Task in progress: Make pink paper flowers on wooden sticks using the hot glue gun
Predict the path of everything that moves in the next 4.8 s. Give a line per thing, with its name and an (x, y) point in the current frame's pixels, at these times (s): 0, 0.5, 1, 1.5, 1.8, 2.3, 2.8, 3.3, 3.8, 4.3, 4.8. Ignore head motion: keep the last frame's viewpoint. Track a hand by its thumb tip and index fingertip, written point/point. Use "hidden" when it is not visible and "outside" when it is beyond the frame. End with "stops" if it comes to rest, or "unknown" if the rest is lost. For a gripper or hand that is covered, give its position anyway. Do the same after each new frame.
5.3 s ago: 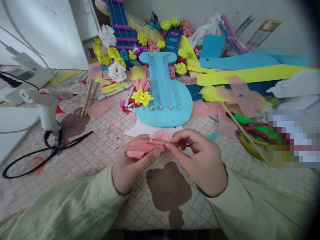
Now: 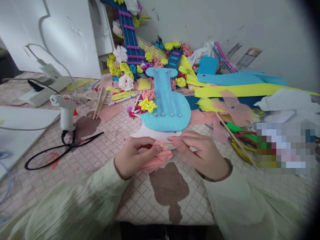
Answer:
pink paper flower: (159, 157) (161, 164) (158, 168) (156, 169) (155, 170) (159, 161) (154, 168) (156, 157) (153, 154) (154, 151) (151, 152)
wooden stick: (171, 146) (166, 150) (166, 151) (166, 151) (165, 151) (163, 150) (174, 149) (164, 146) (163, 146) (165, 146) (179, 151)
left hand: (164, 148)/(165, 152) (168, 156)/(171, 156) (164, 155)/(170, 154) (163, 152)/(167, 154) (163, 154)/(166, 155) (168, 158)/(169, 157) (166, 152)/(168, 156) (164, 151)/(167, 151) (165, 153)/(167, 151) (164, 149)/(164, 150) (160, 146)/(160, 147)
right hand: (175, 143)/(167, 145) (171, 151)/(163, 150) (172, 151)/(165, 150) (174, 152)/(164, 153) (169, 153)/(163, 151) (170, 150)/(167, 152) (168, 149)/(166, 151) (168, 147)/(163, 149) (168, 148)/(165, 149) (170, 148)/(165, 149) (224, 127)/(212, 122)

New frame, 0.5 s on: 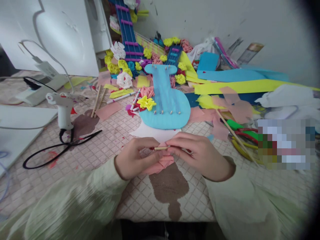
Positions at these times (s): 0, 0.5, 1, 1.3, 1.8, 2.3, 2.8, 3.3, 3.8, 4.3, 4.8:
pink paper flower: (160, 162) (157, 165) (155, 166) (154, 167) (158, 159) (153, 166) (155, 155) (152, 152) (153, 149) (150, 150) (153, 150)
wooden stick: (165, 148) (165, 148) (165, 149) (164, 148) (162, 147) (173, 147) (163, 144) (162, 143) (164, 144) (179, 148) (181, 150)
left hand: (167, 154)/(170, 154) (163, 153)/(169, 151) (162, 149)/(166, 152) (163, 152)/(165, 153) (167, 156)/(168, 155) (165, 149)/(167, 154) (163, 149)/(166, 149) (164, 151)/(166, 149) (163, 146)/(163, 147) (159, 144)/(159, 145) (160, 147)/(159, 145)
right hand: (171, 149)/(163, 147) (172, 149)/(164, 147) (173, 150)/(163, 151) (168, 151)/(162, 148) (169, 148)/(166, 150) (167, 147)/(165, 149) (168, 145)/(162, 146) (168, 145)/(164, 147) (169, 146)/(164, 146) (224, 123)/(212, 119) outside

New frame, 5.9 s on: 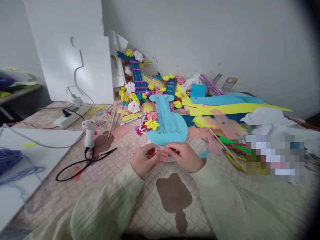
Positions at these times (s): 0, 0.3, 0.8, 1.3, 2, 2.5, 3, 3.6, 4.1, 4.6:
wooden stick: (167, 151) (173, 151) (177, 150) stops
white hot glue gun: (90, 129) (90, 129) (89, 130) (67, 129) (156, 188) (158, 186) (157, 185) (154, 185) (147, 181) (82, 130)
left hand: (161, 153)/(162, 153) (159, 154)/(160, 147) (92, 132)/(87, 135) (83, 140)/(79, 137) (139, 192)/(145, 183) (143, 190)/(146, 183) (140, 191)/(145, 184) (137, 190)/(143, 184) (137, 189)/(140, 181) (94, 138)/(90, 144)
right hand: (165, 149)/(164, 155) (168, 150)/(167, 157) (170, 150)/(175, 160) (170, 150)/(175, 160) (169, 151)/(170, 161) (169, 151)/(169, 160) (169, 151)/(169, 160) (169, 151)/(172, 161) stops

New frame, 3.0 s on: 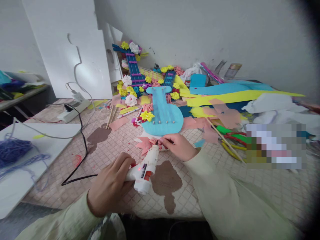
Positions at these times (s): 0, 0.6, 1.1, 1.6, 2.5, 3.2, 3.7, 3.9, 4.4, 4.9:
wooden stick: (167, 139) (167, 139) (167, 139) (167, 140) (169, 139) (168, 137) (166, 139) (166, 139) (163, 140) (157, 140)
white hot glue gun: (146, 170) (144, 169) (136, 166) (79, 121) (84, 124) stops
left hand: (130, 174)/(135, 168) (127, 173)/(133, 168) (127, 173)/(130, 166) (89, 128)/(87, 134) (124, 153)/(123, 132) (159, 145)/(160, 143) (156, 146)/(156, 142) stops
right hand: (160, 139)/(161, 148) (160, 139)/(163, 149) (161, 139)/(164, 149) (162, 139)/(165, 148) (160, 138)/(167, 148) (161, 137)/(163, 145) (160, 139)/(158, 141) stops

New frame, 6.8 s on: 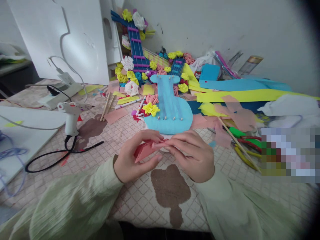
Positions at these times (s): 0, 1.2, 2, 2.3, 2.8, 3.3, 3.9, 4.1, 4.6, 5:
pink paper flower: (148, 149) (148, 134) (149, 136) (149, 139) (149, 139) (151, 138) (149, 136) (150, 135) (156, 145) (154, 144)
wooden stick: hidden (171, 139) (173, 140) (173, 141) (174, 141) (172, 139) (172, 141) (180, 140) (179, 136) (176, 140)
left hand: (161, 158)/(163, 142) (156, 135)/(154, 147) (160, 140)/(160, 145) (162, 143)/(163, 140) (162, 143)/(162, 138) (161, 143)/(163, 139) (160, 141)/(162, 143) (160, 140)/(161, 142) (168, 155)/(165, 149) (168, 154)/(164, 146)
right hand: (170, 144)/(164, 145) (171, 140)/(167, 139) (171, 140)/(168, 141) (170, 140)/(169, 142) (169, 141)/(170, 142) (168, 142)/(169, 140) (170, 141)/(170, 144) (172, 144)/(174, 143) (169, 145)/(168, 147) (166, 145)/(167, 146)

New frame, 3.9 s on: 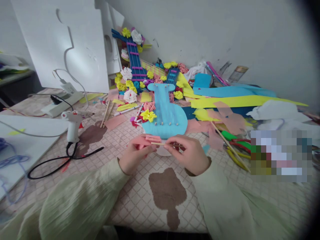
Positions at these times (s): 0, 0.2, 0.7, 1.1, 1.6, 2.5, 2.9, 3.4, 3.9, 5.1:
pink paper flower: (147, 141) (148, 140) (153, 149) (152, 148) (154, 147) (153, 144) (154, 143) (157, 143) (156, 140) (153, 142)
wooden stick: (168, 145) (175, 144) (174, 141) (171, 144) (172, 140) (171, 140) (170, 138) (172, 136) (170, 135) (165, 137)
left hand: (157, 146)/(159, 147) (157, 144)/(158, 146) (164, 159)/(161, 152) (164, 157)/(161, 150) (162, 157)/(162, 150) (160, 152)/(160, 143) (161, 152)/(161, 142) (160, 149)/(161, 146) (159, 145)/(160, 142) (158, 148)/(160, 143)
right hand: (166, 145)/(167, 148) (168, 148)/(170, 147) (164, 148)/(164, 151) (162, 149)/(163, 150) (164, 146)/(162, 147) (164, 145)/(164, 149) (165, 143)/(163, 144) (166, 141)/(164, 143) (163, 141)/(160, 142) (160, 143)/(159, 142)

